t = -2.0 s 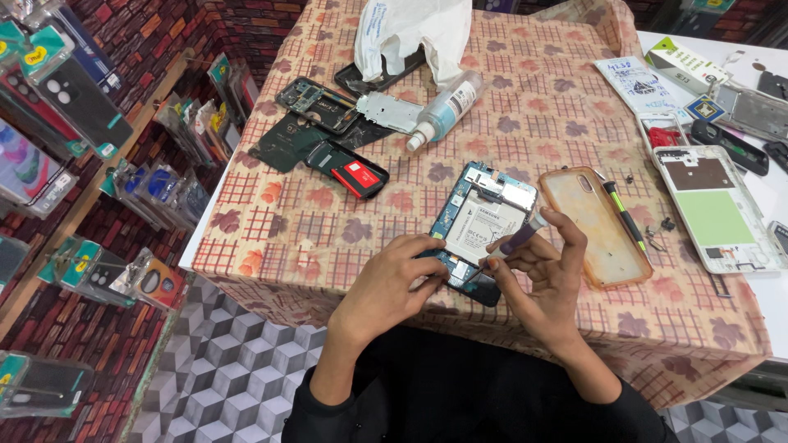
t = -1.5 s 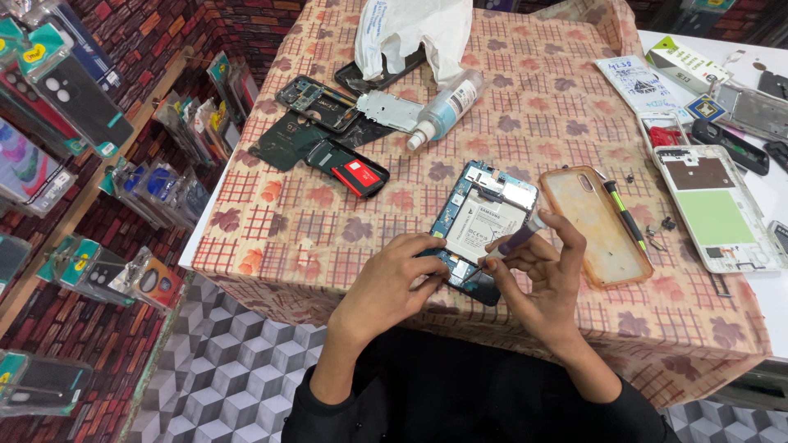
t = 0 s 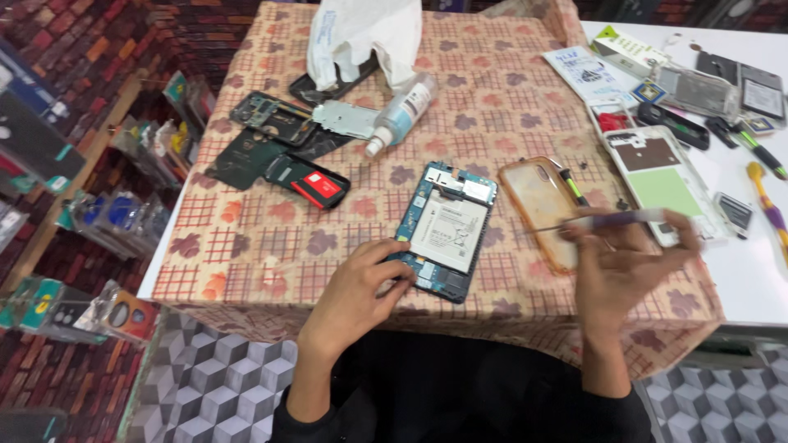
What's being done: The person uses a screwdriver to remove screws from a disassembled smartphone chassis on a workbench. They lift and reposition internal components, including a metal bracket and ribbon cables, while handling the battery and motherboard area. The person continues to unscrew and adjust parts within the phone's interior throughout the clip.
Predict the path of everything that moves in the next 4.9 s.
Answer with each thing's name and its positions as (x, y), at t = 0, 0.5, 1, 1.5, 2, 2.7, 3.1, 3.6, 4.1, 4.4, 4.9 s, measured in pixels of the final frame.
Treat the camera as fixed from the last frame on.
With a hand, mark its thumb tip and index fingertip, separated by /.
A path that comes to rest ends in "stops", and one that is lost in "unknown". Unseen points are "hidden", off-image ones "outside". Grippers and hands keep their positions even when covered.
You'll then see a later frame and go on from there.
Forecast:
purple and white precision screwdriver: (606, 221) (671, 239) (664, 236) (661, 232) (547, 220) (500, 249) (499, 249) (499, 252) (462, 261) (456, 252) (456, 262)
right hand: (581, 229)/(655, 218) (643, 244)/(722, 236) (635, 244)/(706, 232) (630, 241)/(708, 231) (528, 227)/(594, 207) (481, 262)/(534, 227) (479, 261)/(531, 227) (478, 264)/(531, 236) (457, 277)/(481, 244) (449, 269)/(469, 228) (450, 276)/(473, 237)

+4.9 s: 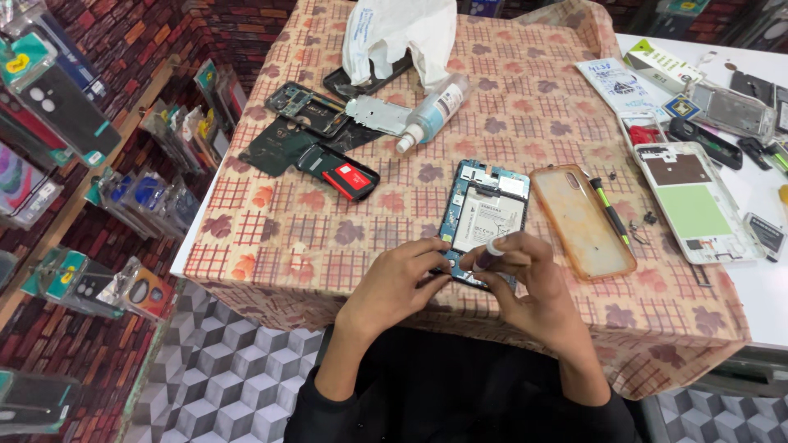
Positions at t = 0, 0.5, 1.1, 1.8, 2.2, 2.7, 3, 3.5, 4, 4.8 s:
purple and white precision screwdriver: (485, 260) (685, 226) (634, 205) (588, 231) (499, 257) (541, 258) (629, 256) (627, 251) (576, 248) (570, 251)
opened smartphone with blue circuit board and white battery: (485, 224) (489, 229) (487, 228) (483, 230) (482, 226) (480, 228) (484, 232) (445, 241) stops
left hand: (446, 282)/(446, 265) (438, 276)/(436, 268) (434, 275)/(429, 266) (432, 278)/(430, 257) (431, 275)/(429, 255) (431, 257)/(431, 238) (523, 286)/(503, 244) (404, 293)/(424, 266) (501, 289)/(505, 257) (493, 290)/(503, 256)
right hand: (477, 273)/(505, 235) (651, 230)/(734, 231) (617, 211)/(678, 203) (573, 230)/(642, 235) (482, 265)/(532, 249) (521, 261)/(587, 260) (607, 256)/(684, 271) (606, 252)/(678, 264) (559, 259)/(625, 250) (552, 258)/(615, 253)

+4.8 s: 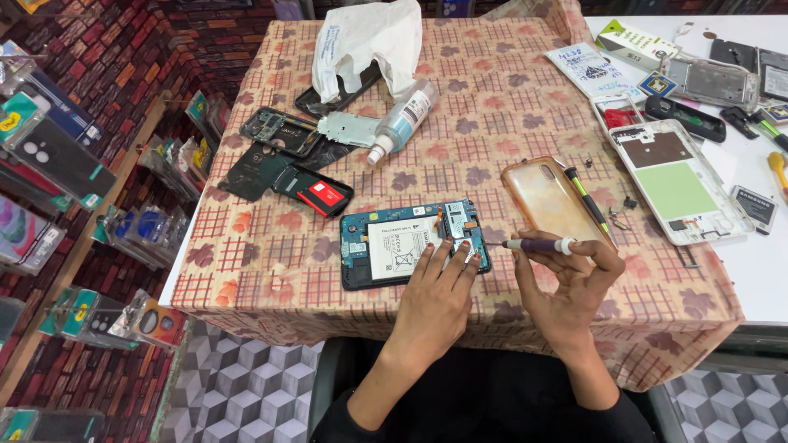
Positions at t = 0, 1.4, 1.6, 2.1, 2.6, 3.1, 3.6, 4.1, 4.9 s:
purple and white precision screwdriver: (532, 246) (532, 249) (534, 249) (531, 246) (501, 209) (497, 214) (498, 208) (485, 209) (500, 213)
left hand: (468, 292)/(474, 257) (468, 292)/(474, 256) (467, 292)/(473, 256) (467, 294)/(473, 257) (467, 293)/(472, 257) (467, 292)/(473, 256) (466, 292)/(472, 256) (464, 292)/(470, 258) (474, 258)/(477, 247)
right hand: (518, 255)/(573, 245) (520, 258)/(573, 249) (520, 259)/(573, 249) (516, 259)/(570, 246) (490, 222)/(518, 183) (492, 226)/(516, 189) (487, 221)/(519, 179) (487, 227)/(492, 185) (496, 227)/(516, 187)

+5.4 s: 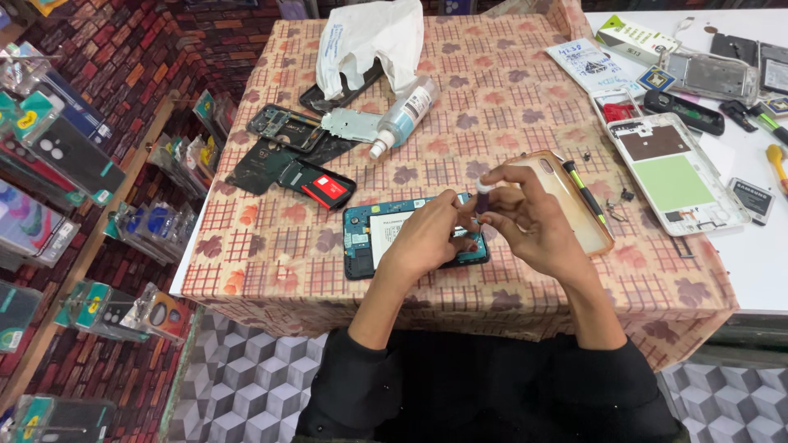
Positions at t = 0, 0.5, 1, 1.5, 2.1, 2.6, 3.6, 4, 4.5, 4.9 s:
purple and white precision screwdriver: (481, 204) (490, 199) (485, 205) (497, 208) (658, 199) (638, 204) (539, 197) (519, 194) stops
left hand: (472, 247)/(473, 229) (481, 264)/(478, 231) (476, 266)/(472, 231) (479, 268)/(476, 232) (487, 270)/(475, 244) (480, 283)/(473, 264) (482, 275)/(467, 233) stops
right hand: (482, 214)/(492, 173) (481, 215)/(501, 172) (481, 218)/(495, 177) (488, 217)/(519, 177) (627, 208)/(697, 196) (615, 210)/(678, 196) (525, 206)/(575, 177) (503, 200)/(550, 172) stops

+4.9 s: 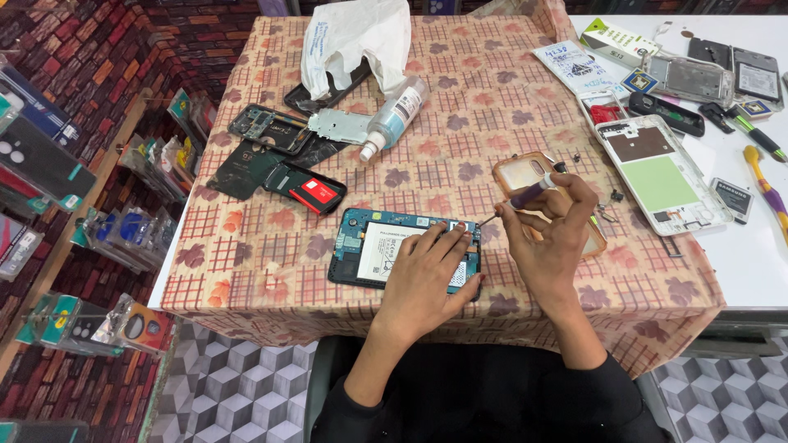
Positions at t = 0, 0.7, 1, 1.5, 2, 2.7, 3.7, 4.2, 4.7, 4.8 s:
purple and white precision screwdriver: (522, 198) (523, 199) (525, 199) (524, 199) (526, 201) (517, 200) (493, 194) (537, 220) (513, 240) (516, 242)
right hand: (505, 206)/(555, 175) (505, 207)/(557, 175) (509, 206)/(559, 175) (508, 206)/(557, 176) (508, 208)/(560, 177) (504, 208)/(547, 174) (473, 206)/(511, 166) (516, 227)/(571, 194) (491, 252)/(537, 217) (491, 253)/(541, 219)

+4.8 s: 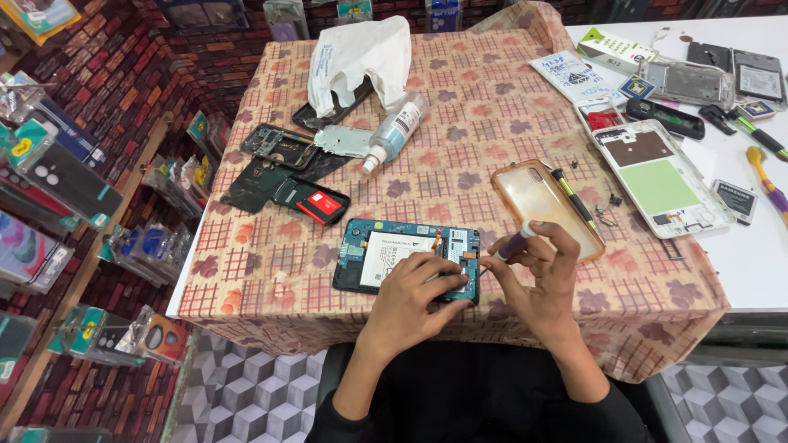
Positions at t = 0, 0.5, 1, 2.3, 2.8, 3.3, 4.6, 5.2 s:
purple and white precision screwdriver: (510, 247) (498, 244) (497, 246) (499, 248) (497, 248) (495, 247) (494, 236) (474, 231)
left hand: (464, 305)/(461, 282) (467, 309)/(458, 285) (468, 309)/(459, 284) (469, 309)/(460, 284) (468, 308)/(459, 282) (468, 309)/(459, 284) (475, 300)/(465, 275) (474, 293)/(468, 284)
right hand: (487, 259)/(532, 225) (481, 257)/(519, 223) (481, 259)/(517, 225) (480, 261)/(518, 229) (480, 263)/(516, 230) (477, 260)/(514, 227) (483, 250)/(500, 227) (480, 232)/(477, 215)

